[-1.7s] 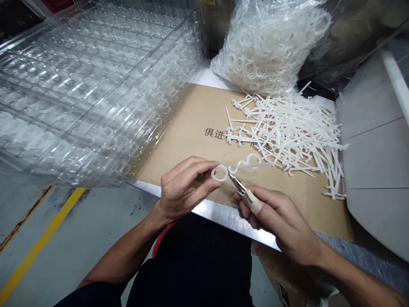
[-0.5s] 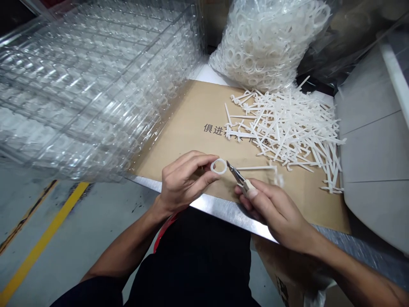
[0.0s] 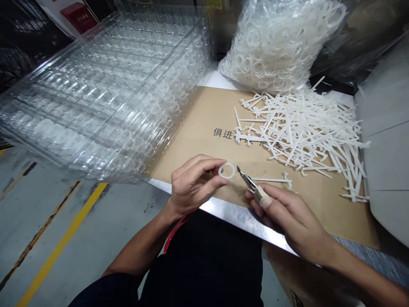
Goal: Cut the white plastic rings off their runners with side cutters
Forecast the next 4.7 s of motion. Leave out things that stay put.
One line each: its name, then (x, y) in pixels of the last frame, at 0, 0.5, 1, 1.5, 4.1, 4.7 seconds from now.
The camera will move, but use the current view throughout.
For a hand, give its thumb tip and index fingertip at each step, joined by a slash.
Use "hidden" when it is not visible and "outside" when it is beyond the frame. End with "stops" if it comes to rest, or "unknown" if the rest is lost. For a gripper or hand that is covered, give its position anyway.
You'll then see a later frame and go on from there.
side cutters: (256, 190) (256, 190) (256, 192) (256, 192) (255, 200) (336, 140)
left hand: (233, 179)/(227, 164) (232, 181)/(227, 164) (233, 183)/(228, 164) (232, 179)/(226, 164) outside (283, 199)/(296, 187)
right hand: (257, 193)/(251, 206) (256, 193)/(254, 208) (257, 194)/(254, 209) (257, 196)/(249, 205) (258, 203)/(247, 198) (324, 154)/(318, 136)

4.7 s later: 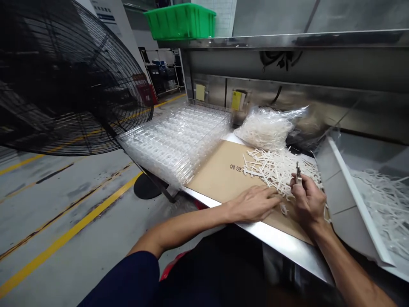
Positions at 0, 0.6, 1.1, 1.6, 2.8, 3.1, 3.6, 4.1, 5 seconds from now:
side cutters: (299, 177) (293, 179) (287, 181) (285, 180) (274, 177) (274, 178) (275, 178) (275, 178) (257, 196)
white plastic runner: hidden hidden hidden hidden (243, 193) (237, 192) (239, 189) (241, 185) (252, 179)

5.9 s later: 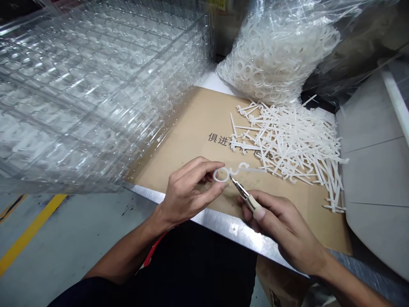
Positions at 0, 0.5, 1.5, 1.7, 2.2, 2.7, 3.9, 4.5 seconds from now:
side cutters: (248, 199) (250, 200) (249, 199) (249, 199) (249, 198) (248, 194) (253, 190) (253, 193)
white plastic runner: (246, 168) (248, 168) (248, 170) (249, 170) (250, 172) (251, 171) (278, 184) (278, 184)
left hand: (223, 181)/(225, 167) (224, 181)/(226, 168) (225, 183)/(227, 169) (225, 184)/(229, 170) (226, 185)/(230, 172) (225, 183)/(226, 174) (228, 188)/(223, 175) (228, 188)/(223, 175)
right hand: (249, 203)/(247, 221) (250, 203)/(246, 219) (250, 203)/(242, 214) (250, 202)/(244, 217) (248, 202)/(243, 216) (248, 199)/(248, 219) (256, 195)/(242, 205) (255, 197)/(241, 203)

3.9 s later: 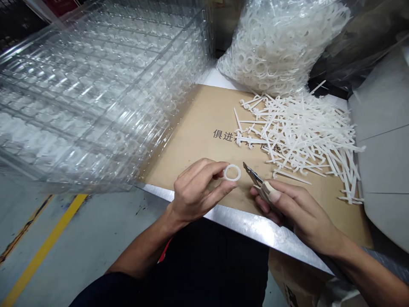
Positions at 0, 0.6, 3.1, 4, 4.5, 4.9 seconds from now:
side cutters: (262, 184) (262, 187) (266, 195) (264, 177) (253, 192) (254, 192)
left hand: (237, 183)/(231, 170) (236, 183)/(231, 170) outside outside (318, 136)/(307, 139) (369, 119)/(347, 124)
right hand: (266, 188)/(252, 200) (265, 191)/(250, 198) (267, 195)/(252, 198) (266, 193)/(267, 177) (259, 207)/(261, 191) (261, 207)/(258, 188)

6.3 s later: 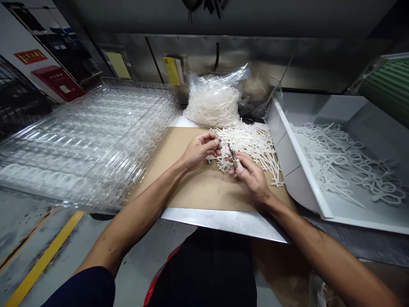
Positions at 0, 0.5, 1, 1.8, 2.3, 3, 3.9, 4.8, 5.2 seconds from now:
side cutters: (235, 160) (235, 164) (231, 166) (228, 168) (218, 188) (213, 191) (214, 190) (214, 189) (214, 184)
white plastic ring: (217, 142) (189, 181) (187, 187) (193, 189) (189, 176) (191, 179) stops
white plastic runner: hidden (199, 182) (194, 178) (204, 189) (200, 168) (207, 171) (208, 172) (210, 173) hidden
left hand: (223, 141)/(219, 142) (186, 179)/(190, 180) (184, 188)/(189, 184) (192, 192)/(194, 186) (190, 181)/(188, 175) (193, 183)/(189, 176) stops
right hand: (236, 166)/(229, 161) (239, 164)/(228, 164) (234, 168)/(224, 167) (232, 171)/(222, 171) (222, 193)/(210, 190) (212, 192)/(210, 199) (213, 193)/(210, 199) (213, 192)/(211, 201) (214, 185)/(215, 200)

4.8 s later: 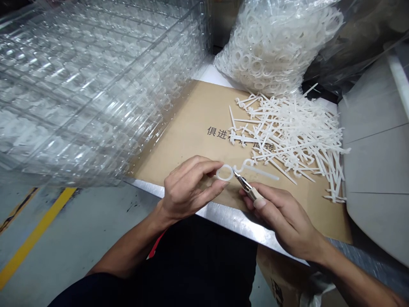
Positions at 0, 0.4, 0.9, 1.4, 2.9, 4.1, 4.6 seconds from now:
side cutters: (252, 191) (251, 182) (251, 182) (253, 186) (257, 183) hidden (257, 175)
white plastic ring: (224, 172) (222, 170) (223, 173) (223, 175) (214, 169) outside hidden
left hand: (226, 179)/(225, 167) (228, 178)/(223, 167) (228, 183)/(220, 170) (228, 183)/(220, 170) (221, 178)/(215, 164) outside outside
right hand: (252, 197)/(243, 204) (253, 185)/(247, 202) (253, 187)/(256, 207) (255, 189)/(246, 199) (261, 191)/(250, 187) unknown

